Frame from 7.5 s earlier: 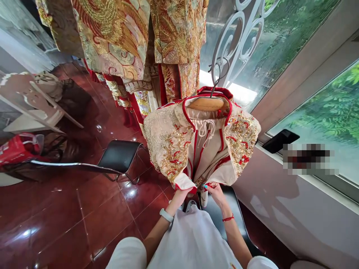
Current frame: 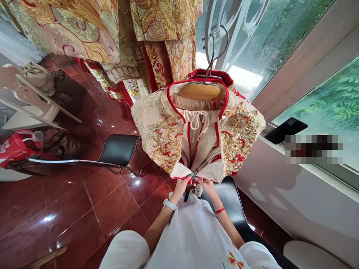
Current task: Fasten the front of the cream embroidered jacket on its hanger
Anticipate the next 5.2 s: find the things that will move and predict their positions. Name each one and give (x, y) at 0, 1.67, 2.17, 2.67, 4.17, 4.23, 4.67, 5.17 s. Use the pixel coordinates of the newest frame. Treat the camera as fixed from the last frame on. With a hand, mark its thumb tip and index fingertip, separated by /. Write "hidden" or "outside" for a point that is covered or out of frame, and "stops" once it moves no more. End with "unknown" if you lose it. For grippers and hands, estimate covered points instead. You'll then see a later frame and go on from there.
cream embroidered jacket with red trim: (196, 131) (193, 127) (192, 128) (191, 125) (190, 132) (190, 132) (196, 135) (194, 131)
left hand: (193, 174)/(189, 181) (201, 173)/(199, 174) (203, 173)/(201, 176) (192, 161)/(195, 163) (141, 123)/(129, 112) (143, 124)/(130, 111) (149, 121)/(140, 120) (169, 157)/(158, 158)
right hand: (194, 177)/(195, 179) (198, 177)/(202, 177) (201, 179)/(204, 177) (201, 178)/(205, 180) (264, 133)/(267, 130) (259, 132)/(261, 133) (228, 147)/(226, 154) (227, 149)/(231, 149)

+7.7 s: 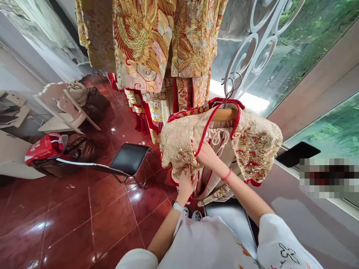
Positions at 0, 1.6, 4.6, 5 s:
cream embroidered jacket with red trim: (216, 148) (208, 149) (213, 150) (212, 151)
left hand: (193, 176)/(188, 166) (174, 173)/(171, 168) unknown

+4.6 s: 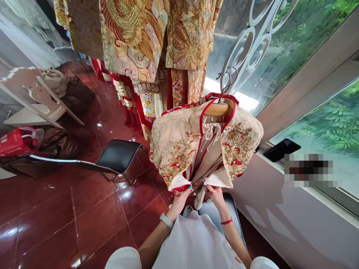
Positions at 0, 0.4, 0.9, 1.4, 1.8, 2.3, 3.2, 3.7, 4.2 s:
right hand: (204, 184)/(205, 183) (214, 189)/(214, 186) (209, 188)/(211, 187) (201, 194)/(203, 192) (220, 178)/(220, 178) (216, 182)/(217, 181) (198, 190)/(199, 189) (198, 187)/(198, 185) unknown

